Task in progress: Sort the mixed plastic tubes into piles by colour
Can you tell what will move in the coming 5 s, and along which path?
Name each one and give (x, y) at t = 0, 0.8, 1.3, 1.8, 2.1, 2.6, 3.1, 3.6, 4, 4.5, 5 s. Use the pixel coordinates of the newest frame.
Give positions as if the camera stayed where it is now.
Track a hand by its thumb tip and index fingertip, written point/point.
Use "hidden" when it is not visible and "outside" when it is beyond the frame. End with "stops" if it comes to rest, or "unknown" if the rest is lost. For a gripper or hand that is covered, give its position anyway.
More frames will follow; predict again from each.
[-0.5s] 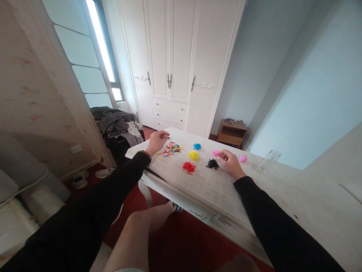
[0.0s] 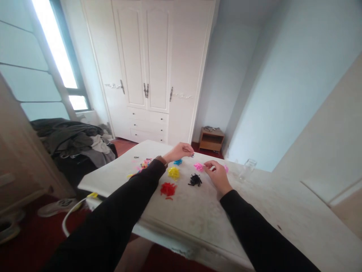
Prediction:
blue plastic tube: (193, 155) (196, 163) (196, 163) (196, 162) (195, 162) (187, 152) (178, 157) (178, 158) hidden hidden hidden
left hand: (195, 156)/(193, 153) (197, 164)/(194, 161) (197, 164)/(194, 161) (194, 163)/(194, 162) (192, 160)/(192, 162) (185, 153)/(184, 154) (177, 154)/(179, 157) (177, 153)/(179, 153) (194, 165)/(194, 161) (195, 167)/(195, 163) (195, 167)/(194, 166)
right hand: (203, 165)/(204, 166) (196, 164)/(197, 166) (196, 165)/(197, 166) (199, 163)/(198, 166) (201, 162)/(200, 166) (201, 162)/(200, 165) (202, 164)/(201, 166) (203, 165)/(202, 168) (197, 165)/(197, 166) (195, 167)/(194, 168) (197, 165)/(197, 166)

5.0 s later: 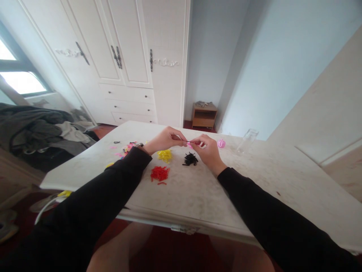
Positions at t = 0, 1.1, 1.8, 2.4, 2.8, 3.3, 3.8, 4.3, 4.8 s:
black plastic tube: (188, 141) (190, 139) (191, 152) hidden hidden hidden hidden hidden hidden
left hand: (188, 146)/(187, 144) (185, 139)/(180, 139) (184, 140)/(183, 135) (187, 145)/(188, 137) (189, 147)/(190, 141) (189, 148)/(189, 142) (190, 143)/(186, 142) (183, 141)/(181, 141) (186, 139)/(185, 141)
right hand: (190, 143)/(190, 144) (199, 138)/(199, 141) (194, 152)/(192, 153) (190, 145)/(191, 146) (187, 145)/(188, 146) (189, 144)/(191, 146) (190, 143)/(192, 145) (194, 143)/(195, 145) (194, 140)/(195, 143)

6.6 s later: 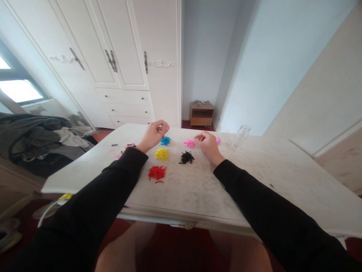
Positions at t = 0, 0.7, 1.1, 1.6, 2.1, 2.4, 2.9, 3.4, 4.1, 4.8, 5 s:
blue plastic tube: hidden hidden hidden hidden hidden (127, 143) (113, 145) (114, 147) (186, 140) (183, 136) (184, 136)
left hand: (170, 129)/(168, 131) (167, 129)/(165, 131) (125, 135)/(121, 134) (132, 145)/(129, 145) (130, 143)/(126, 143) (127, 146)/(126, 144) (113, 145)/(108, 146) (118, 149)/(114, 148) (185, 142)/(186, 141) (183, 139)/(181, 137) (183, 139)/(181, 137)
right hand: (196, 139)/(195, 139) (195, 141)/(195, 142) (196, 142)/(194, 143) (197, 143)/(194, 143) (196, 142)/(194, 144) (197, 143)/(194, 144) (197, 144)/(194, 144) (197, 144)/(194, 144) (187, 141)/(188, 138) (195, 140)/(195, 141) (195, 141)/(195, 139)

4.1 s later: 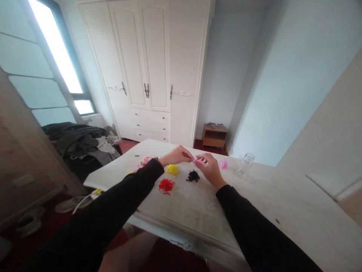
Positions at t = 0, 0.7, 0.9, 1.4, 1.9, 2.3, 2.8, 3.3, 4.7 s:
blue plastic tube: (194, 159) (192, 156) (193, 156) (196, 160) (193, 155) (196, 157) (193, 154) (181, 146) hidden
left hand: (193, 161)/(194, 160) (192, 158)/(190, 156) (192, 159)/(191, 156) (196, 162)/(194, 160) (194, 156)/(192, 155) (195, 159)/(194, 158) (193, 156)/(191, 155) (180, 147)/(181, 147) (185, 160)/(184, 158)
right hand: (195, 161)/(196, 159) (203, 161)/(203, 162) (202, 162)/(203, 160) (194, 160)/(196, 163) (205, 162)/(206, 163) (203, 160)/(204, 160) (201, 160)/(201, 162) (205, 161)/(205, 165) (202, 162)/(203, 166)

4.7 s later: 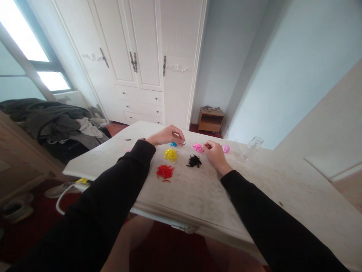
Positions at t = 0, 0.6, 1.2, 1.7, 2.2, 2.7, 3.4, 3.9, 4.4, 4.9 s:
black plastic tube: (184, 143) (192, 150) (199, 157) hidden hidden hidden hidden hidden hidden hidden
yellow plastic tube: hidden hidden hidden hidden hidden hidden (140, 145) (170, 147) (190, 152) (187, 153)
left hand: (185, 145)/(184, 142) (192, 154)/(191, 150) (191, 142)/(190, 142) (183, 131)/(181, 133) (132, 137)/(129, 139) (142, 151)/(140, 150) (144, 144)/(141, 143) (173, 151)/(170, 145) (192, 156)/(189, 153) (186, 157)/(182, 155)
right hand: (204, 147)/(204, 151) (191, 150)/(192, 152) (201, 155)/(201, 156) (201, 153)/(199, 154) (199, 152)/(195, 152) (201, 152)/(197, 152) (200, 153)/(197, 154) (198, 153)/(196, 154) (192, 154)/(190, 152) (193, 151)/(191, 154)

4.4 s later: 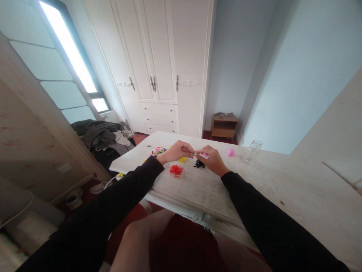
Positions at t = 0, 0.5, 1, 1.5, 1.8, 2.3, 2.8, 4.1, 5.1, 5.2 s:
yellow plastic tube: (195, 154) (193, 155) (194, 155) (193, 155) (178, 150) (178, 154) hidden hidden hidden hidden
blue plastic tube: hidden hidden hidden hidden hidden hidden hidden (193, 157) (191, 148) (189, 144)
left hand: (195, 157)/(193, 155) (192, 158)/(189, 157) (193, 157)/(191, 157) (190, 156)/(192, 157) (178, 149)/(179, 151) (176, 154)/(177, 155) (175, 153)/(176, 154) (192, 163)/(195, 156) (187, 149)/(187, 149) (186, 145)/(186, 147)
right hand: (196, 155)/(195, 154) (197, 154)/(196, 156) (197, 154)/(196, 157) (196, 155)/(196, 158) (204, 148)/(203, 153) (200, 151)/(200, 155) (200, 155)/(198, 157) (194, 158)/(193, 160) (202, 149)/(202, 152) (205, 147)/(204, 150)

